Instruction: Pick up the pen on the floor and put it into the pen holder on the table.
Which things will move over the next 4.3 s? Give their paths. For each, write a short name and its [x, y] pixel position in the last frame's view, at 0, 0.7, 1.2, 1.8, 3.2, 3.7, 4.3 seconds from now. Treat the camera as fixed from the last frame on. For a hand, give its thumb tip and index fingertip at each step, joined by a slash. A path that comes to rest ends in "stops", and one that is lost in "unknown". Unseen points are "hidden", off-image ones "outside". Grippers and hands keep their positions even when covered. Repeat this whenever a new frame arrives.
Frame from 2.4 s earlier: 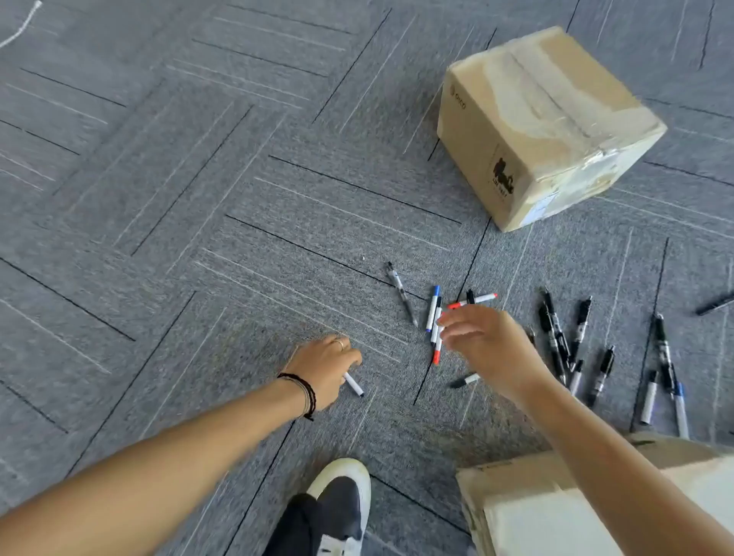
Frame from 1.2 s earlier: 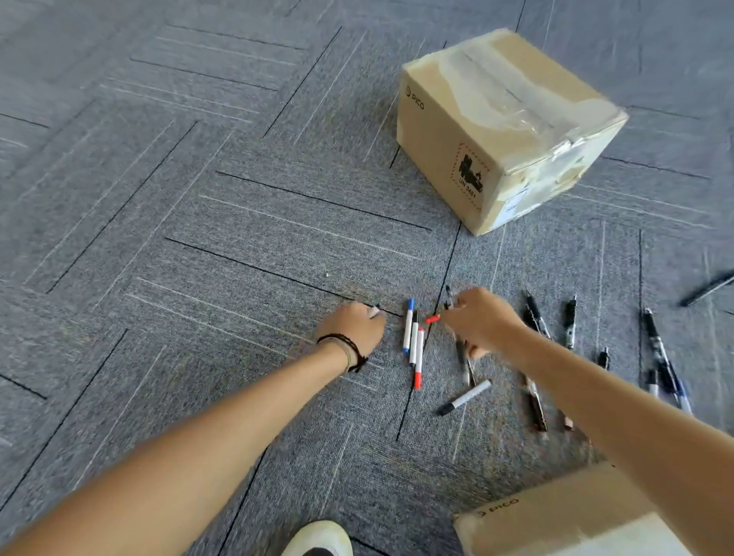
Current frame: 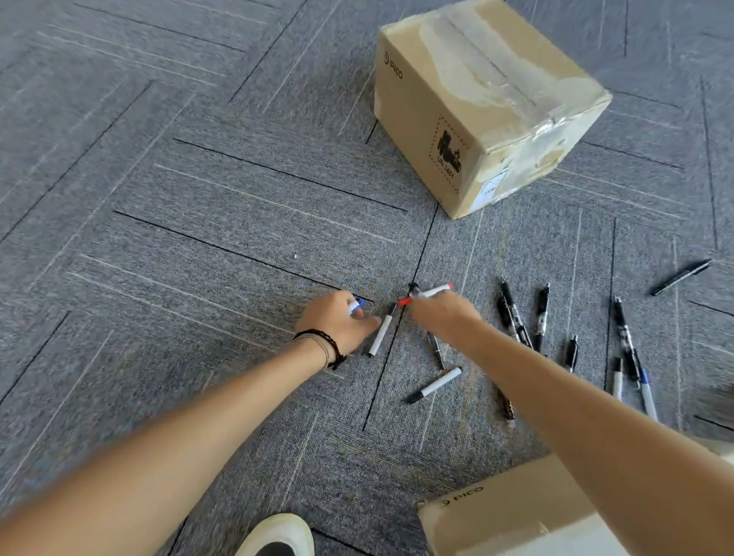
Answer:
bunch of pens and markers: [351, 310] [367, 293] [393, 278] [411, 266] [506, 395] [445, 295] [486, 304]
bunch of pens and markers: [422, 300] [426, 297] [476, 278] [454, 348] [591, 311] [547, 299] [609, 331]
left hand: [379, 314]/[356, 319] [391, 287]/[376, 322] [414, 283]/[398, 285] [419, 267]/[417, 287] [489, 367]/[502, 375] [472, 310]/[460, 310] [518, 318]/[484, 320]
right hand: [417, 301]/[424, 323] [423, 301]/[447, 313] [464, 290]/[474, 300] [470, 352]/[459, 344] [578, 331]/[588, 342] [558, 314]/[563, 321] [597, 333]/[594, 349]

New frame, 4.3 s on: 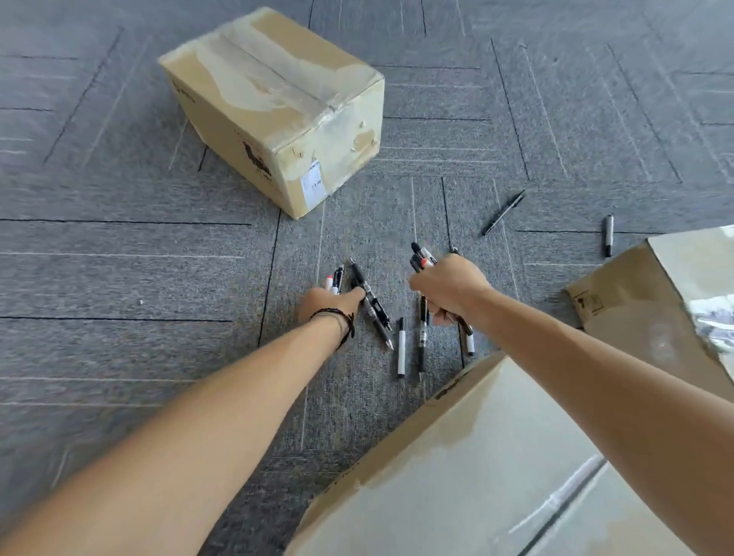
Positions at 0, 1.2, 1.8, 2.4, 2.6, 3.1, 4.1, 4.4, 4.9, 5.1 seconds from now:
bunch of pens and markers: [334, 289] [338, 312] [403, 323] [340, 334] [362, 326] [467, 309] [413, 314] [427, 297] [467, 266] [476, 258]
bunch of pens and markers: [434, 279] [404, 256] [468, 282] [424, 302] [459, 277] [573, 297] [539, 313] [544, 310] [581, 292] [595, 276]
left hand: [362, 293]/[340, 303] [370, 330]/[347, 337] [413, 329]/[402, 343] [365, 327]/[359, 325] [392, 320]/[377, 321] [492, 322]/[461, 315] [452, 295]/[439, 299] [459, 275]/[448, 285] [489, 270]/[465, 277] [495, 248]/[483, 257]
right hand: [423, 284]/[425, 298] [397, 265]/[405, 271] [462, 286]/[463, 297] [418, 326]/[430, 326] [447, 278]/[450, 290] [556, 311]/[561, 316] [512, 321]/[540, 335] [526, 314]/[541, 337] [564, 296]/[561, 308] [574, 283]/[576, 291]

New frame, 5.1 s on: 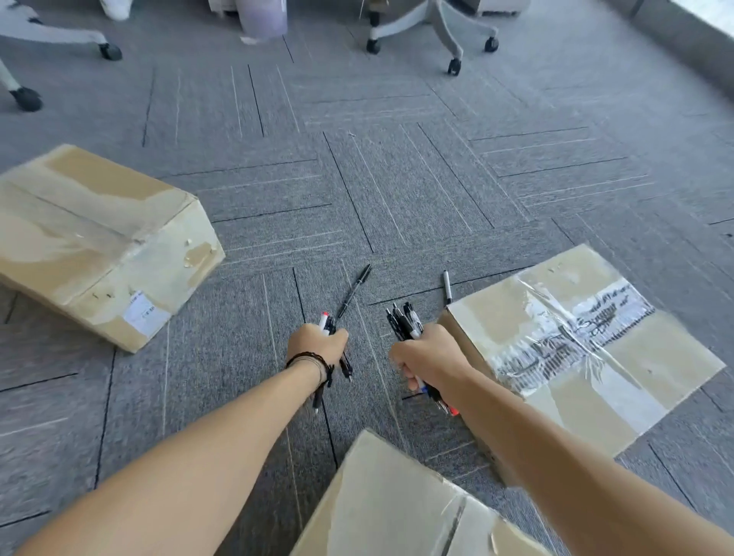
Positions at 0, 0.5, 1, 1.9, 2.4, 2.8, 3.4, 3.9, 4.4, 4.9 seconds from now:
bunch of pens and markers: [325, 350] [356, 273] [361, 296] [342, 305] [305, 248] hidden hidden hidden hidden hidden
bunch of pens and markers: [417, 350] [429, 283] [442, 241] [410, 255] [380, 141] hidden hidden hidden hidden hidden
left hand: [341, 335]/[330, 348] [364, 284]/[348, 274] [376, 282]/[365, 279] [355, 294]/[352, 292] [336, 245]/[329, 229] unknown
right hand: [403, 361]/[406, 367] [413, 295]/[416, 296] [448, 254]/[449, 251] [412, 256]/[420, 264] [375, 148]/[378, 165] unknown

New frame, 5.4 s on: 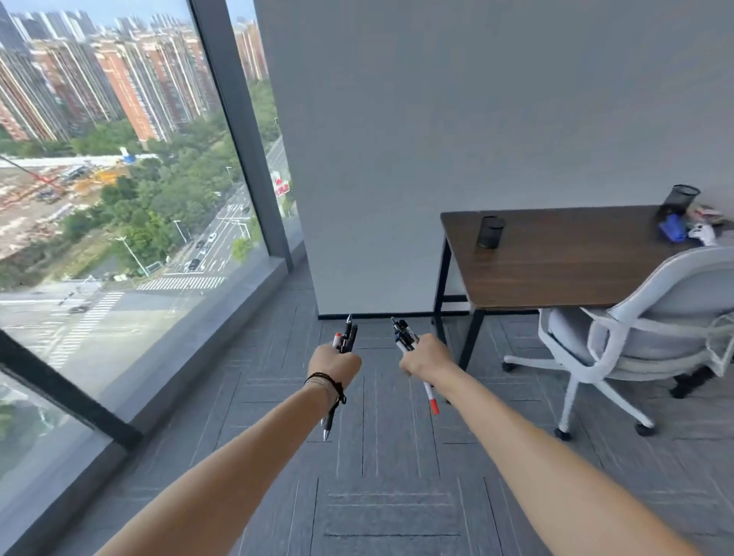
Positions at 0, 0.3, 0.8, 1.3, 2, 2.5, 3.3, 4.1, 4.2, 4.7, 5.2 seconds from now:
bunch of pens and markers: [338, 369] [380, 291] [410, 204] [459, 177] [472, 183] [469, 187] [483, 189] [483, 196] [482, 196] [495, 188] [494, 198]
bunch of pens and markers: [414, 358] [445, 289] [458, 207] [491, 191] [514, 192] [504, 195] [498, 202] stops
black pen: hidden hidden hidden hidden hidden hidden [507, 151] [501, 173] [496, 179] stops
left hand: [348, 369]/[344, 363] [388, 294]/[386, 289] [415, 210]/[414, 206] [464, 185]/[461, 182] [479, 187]/[476, 181] [477, 191]/[475, 186] [490, 192]/[489, 190] [490, 197]/[488, 196] [489, 196]/[487, 197] [502, 193]/[500, 192] [503, 197]/[499, 202]
right hand: [407, 372]/[414, 361] [439, 305]/[445, 296] [457, 222]/[459, 218] [487, 206]/[489, 202] [510, 197]/[515, 196] [499, 201]/[500, 199] [511, 205]/[503, 207] [510, 219]/[515, 228] [516, 220]/[508, 233] [509, 228]/[505, 228] [502, 226]/[504, 224]

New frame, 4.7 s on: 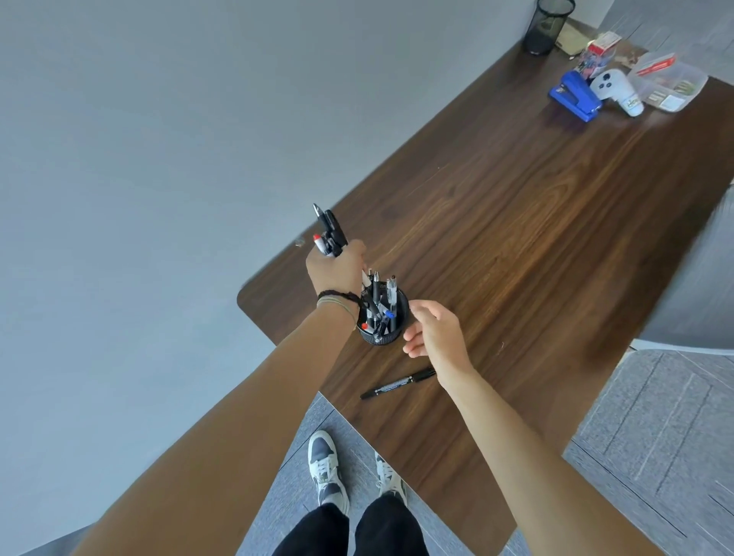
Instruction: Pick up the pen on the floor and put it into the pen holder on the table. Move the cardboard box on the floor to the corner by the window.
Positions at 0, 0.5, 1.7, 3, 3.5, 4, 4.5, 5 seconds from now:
bunch of pens and markers: [336, 252] [351, 276] [368, 283] [370, 295] [370, 295] [370, 295] [370, 295] hidden
black pen: [399, 383] [399, 383] [397, 383] [404, 295] [404, 288] hidden hidden hidden
left hand: [358, 250]/[351, 250] [368, 260]/[363, 271] [379, 276]/[373, 278] [343, 274]/[359, 280] [339, 255]/[349, 259] [396, 189]/[411, 189] outside unknown
right hand: [417, 312]/[405, 308] [400, 314]/[399, 303] [429, 378]/[414, 364] [405, 307]/[402, 309] [401, 273]/[408, 252] [478, 223]/[473, 213] outside unknown

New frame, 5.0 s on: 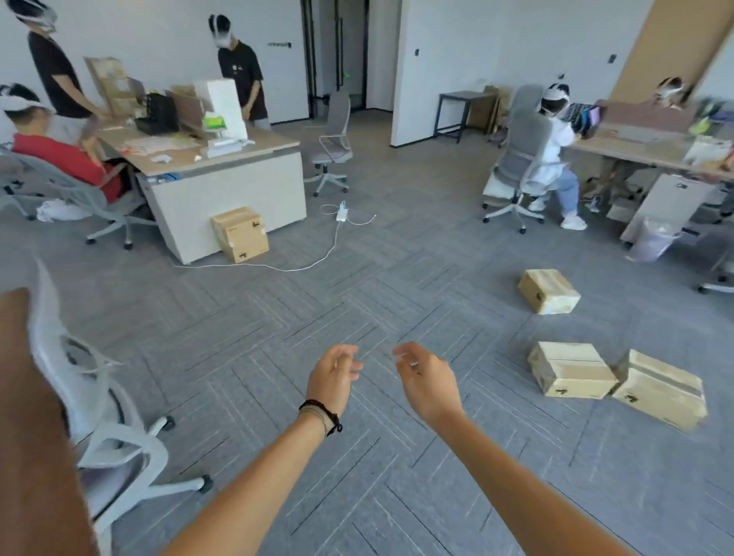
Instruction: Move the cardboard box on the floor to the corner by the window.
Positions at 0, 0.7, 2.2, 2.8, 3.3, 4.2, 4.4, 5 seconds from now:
cardboard box with a dark taped seam: [571, 369] [571, 369] [571, 369] [571, 369] [571, 371] [614, 285] [626, 261] [617, 266]
left hand: [348, 354]/[361, 354] [608, 312]/[615, 318] [637, 266]/[633, 266] [586, 333]/[570, 322] [574, 359]/[553, 345] [618, 269]/[590, 258] [633, 245]/[602, 233] [639, 260]/[610, 250]
right hand: [404, 359]/[394, 355] [667, 342]/[653, 332] [683, 274]/[671, 272] [621, 337]/[618, 330] [590, 364]/[595, 350] [639, 272]/[647, 259] [656, 249]/[662, 233] [653, 249]/[632, 226]

